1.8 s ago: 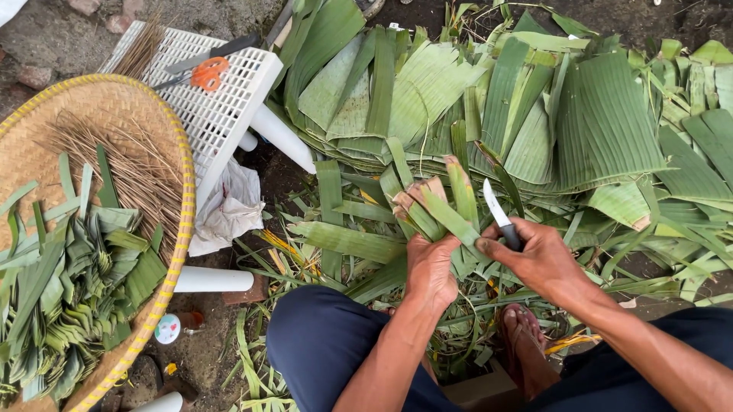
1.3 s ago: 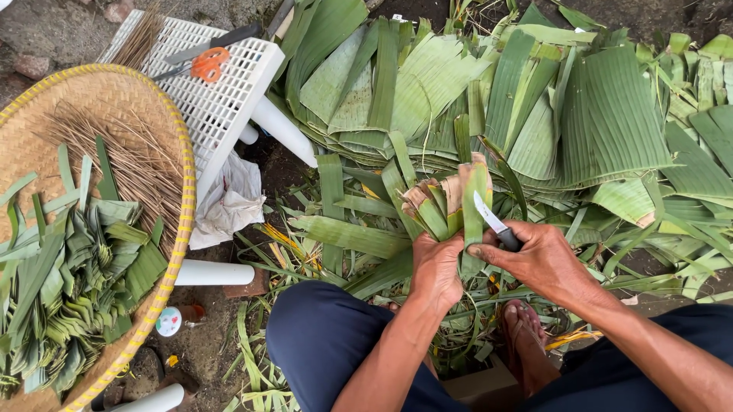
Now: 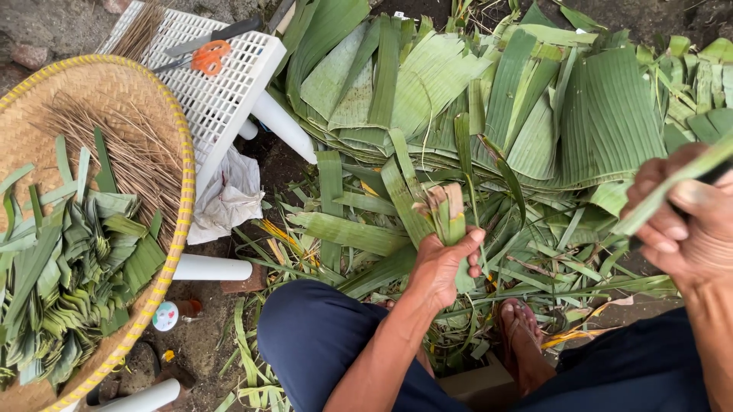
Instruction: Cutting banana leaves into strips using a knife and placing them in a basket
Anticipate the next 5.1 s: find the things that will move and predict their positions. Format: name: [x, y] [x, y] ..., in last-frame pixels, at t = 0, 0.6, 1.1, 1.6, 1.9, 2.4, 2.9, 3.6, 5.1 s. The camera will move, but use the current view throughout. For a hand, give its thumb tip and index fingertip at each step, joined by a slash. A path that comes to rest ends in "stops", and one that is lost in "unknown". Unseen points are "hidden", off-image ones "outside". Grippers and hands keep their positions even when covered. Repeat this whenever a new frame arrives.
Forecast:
small black-handled knife: [678, 204] [641, 163] [538, 198] [516, 210] [563, 182] [557, 182] [556, 185] [537, 196] [556, 184]
bunch of narrow banana leaf strips: [447, 222] [467, 227] [445, 215] [445, 210] [446, 222] [448, 221] [450, 222] [450, 220] [445, 223]
stack of brown-tipped banana leaf strips: [676, 185] [598, 141] [506, 197] [497, 210] [538, 179] [529, 182] [529, 183] [512, 197] [524, 184]
left hand: [479, 233]/[478, 232] [489, 246]/[496, 229] [472, 233]/[461, 220] [476, 228]/[468, 218] [451, 213]/[466, 204] [475, 233]/[474, 215] [467, 222]/[474, 218] [474, 233]/[469, 218] [466, 219]/[471, 210]
right hand: [667, 193]/[669, 183] [592, 188]/[606, 176] [514, 232]/[526, 229] [496, 241]/[511, 247] [532, 214]/[546, 220] [532, 213]/[541, 213] [530, 216]/[544, 223] [518, 232]/[525, 234] [529, 219]/[540, 219]

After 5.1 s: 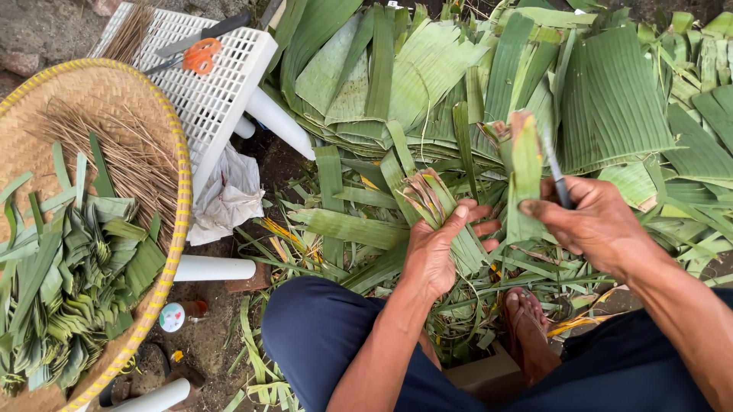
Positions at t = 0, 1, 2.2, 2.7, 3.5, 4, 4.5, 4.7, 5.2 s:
small black-handled knife: [557, 175] [572, 167] [565, 172] [560, 172] [562, 171] [575, 164] stops
bunch of narrow banana leaf strips: [444, 217] [463, 222] [447, 207] [448, 208] [445, 204] [458, 206] [474, 205] [454, 213] [457, 218]
stack of brown-tipped banana leaf strips: [523, 176] [536, 167] [534, 174] [530, 175] [532, 173] [544, 165] stops
left hand: [465, 213]/[471, 204] [464, 238]/[485, 203] [460, 217]/[478, 199] [439, 201]/[476, 195] [453, 211]/[477, 197] [469, 218]/[489, 204] [489, 232]/[503, 218] [464, 212]/[488, 199] [462, 209]/[486, 196]
right hand: [530, 212]/[541, 211] [543, 203]/[552, 193] [539, 209]/[548, 203] [535, 210]/[545, 203] [537, 209]/[547, 203] [546, 202]/[559, 196] stops

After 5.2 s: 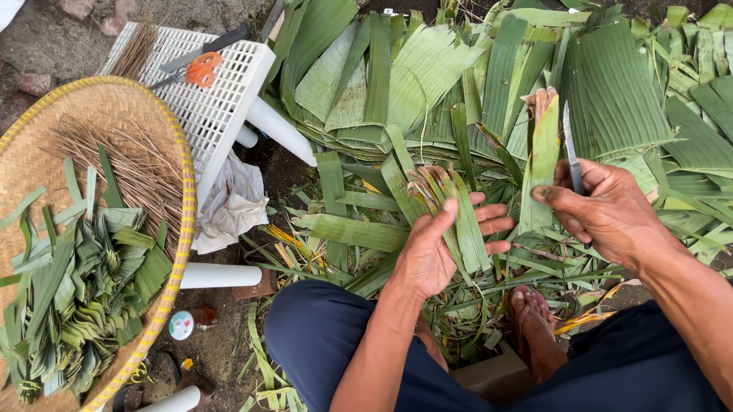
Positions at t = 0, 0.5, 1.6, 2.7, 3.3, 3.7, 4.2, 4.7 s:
small black-handled knife: [573, 158] [570, 160] [558, 168] [527, 188] [513, 195] [523, 191] [589, 159] [611, 139]
bunch of narrow banana leaf strips: [454, 217] [465, 213] [450, 212] [447, 209] [452, 212] [451, 214] [424, 212] [469, 229]
stack of brown-tipped banana leaf strips: [541, 160] [538, 161] [527, 171] [501, 190] [487, 201] [493, 198] [567, 130] [581, 121]
left hand: [457, 209]/[481, 195] [469, 247]/[490, 213] [460, 213]/[475, 201] [462, 216]/[464, 213] [470, 221]/[473, 223] [467, 219]/[472, 213] [436, 201]/[448, 189] [470, 240]/[493, 212]
right hand: [544, 197]/[557, 192] [542, 198]/[555, 192] [534, 205]/[545, 201] [508, 225]/[519, 225] [497, 230]/[503, 230] [505, 227]/[515, 224] [550, 178]/[559, 173] [571, 164]/[591, 160]

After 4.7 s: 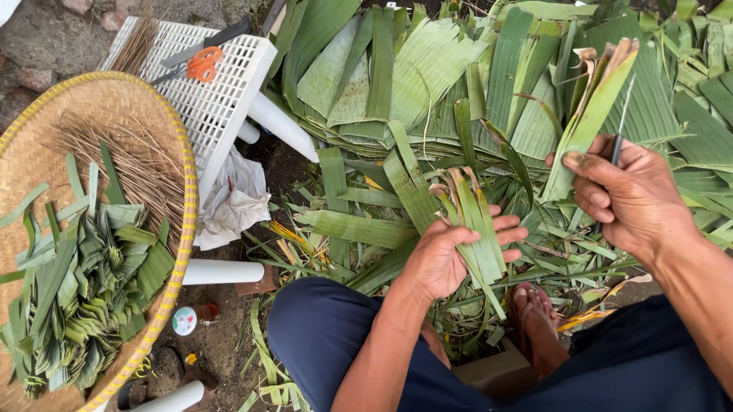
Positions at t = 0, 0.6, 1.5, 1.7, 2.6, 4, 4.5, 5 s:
small black-handled knife: [619, 136] [614, 138] [605, 141] [602, 143] [545, 184] [535, 186] [567, 166] [571, 160]
bunch of narrow banana leaf strips: [472, 227] [462, 216] [469, 229] [463, 225] [464, 222] [465, 217] [454, 216] [431, 222]
stack of brown-tipped banana leaf strips: [589, 118] [586, 121] [576, 130] [571, 135] [516, 189] [508, 196] [535, 167] [534, 160]
left hand: [473, 238]/[497, 210] [476, 224]/[487, 211] [487, 243]/[499, 217] [472, 217]/[492, 206] [466, 238]/[480, 194] [471, 217]/[477, 207] [456, 208]/[471, 190] [436, 218]/[442, 198]
right hand: [578, 161]/[598, 157] [575, 166]/[592, 158] [567, 173]/[585, 163] [565, 176]/[581, 168] [527, 222]/[535, 219] [517, 224]/[526, 220] [540, 202]/[554, 196] [543, 196]/[557, 192]

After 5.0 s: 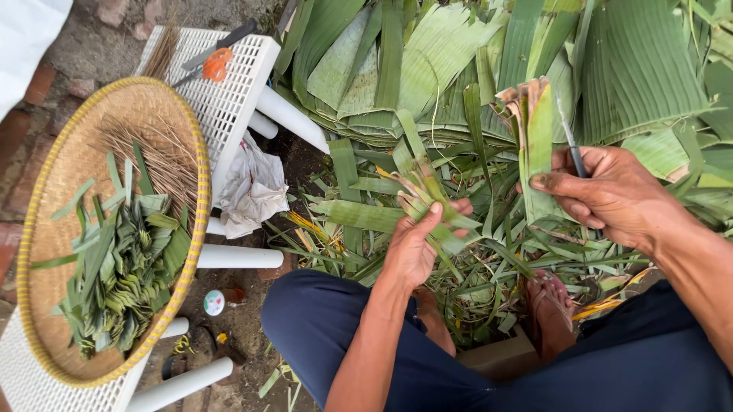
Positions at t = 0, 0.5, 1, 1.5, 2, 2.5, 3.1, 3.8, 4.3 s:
small black-handled knife: [573, 148] [586, 161] [569, 128] [552, 137] [490, 185] [536, 195] [572, 245] [566, 233] [552, 237]
bunch of narrow banana leaf strips: [433, 213] [399, 256] [397, 271] hidden hidden hidden hidden hidden hidden
stack of brown-tipped banana leaf strips: [535, 149] [552, 164] [534, 130] [517, 145] [452, 190] [413, 196] [472, 202] [478, 198] [482, 198]
left hand: [438, 208]/[444, 189] [375, 220]/[369, 261] [353, 234]/[358, 274] [494, 272]/[466, 249] [464, 187]/[482, 184] [399, 179]/[418, 176] [450, 183]/[480, 184] [469, 175]/[504, 189] [474, 181]/[487, 171]
right hand: [544, 185]/[559, 180] [557, 193]/[570, 191] [538, 167]/[551, 162] [529, 174]/[538, 167] [478, 225]/[480, 217] [512, 231]/[509, 219] [515, 270]/[523, 242] [518, 252]/[527, 247] [510, 259]/[516, 252]

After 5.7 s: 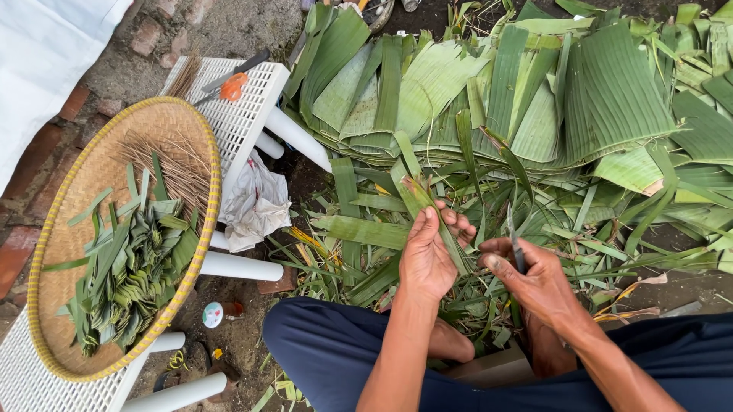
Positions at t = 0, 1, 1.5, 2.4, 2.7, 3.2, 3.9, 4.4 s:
small black-handled knife: [515, 245] [557, 235] [520, 251] [507, 247] [504, 240] [506, 239] [502, 250] [496, 251]
stack of brown-tipped banana leaf strips: [438, 224] [431, 220] [444, 232] [434, 224] [430, 225] [448, 226] [467, 248] [464, 256]
left hand: [430, 208]/[440, 204] [412, 215]/[417, 216] [428, 223]/[448, 206] [427, 211]/[438, 194] [424, 211]/[440, 199] [452, 226]/[467, 226] [475, 247]/[486, 262] [471, 242]/[484, 263]
right hand: [487, 261]/[483, 251] [536, 224]/[516, 242] [485, 265]/[481, 268] [475, 262]/[477, 263] [486, 254]/[488, 248] [513, 241]/[494, 216] [511, 255]/[491, 227] [498, 261]/[481, 230]

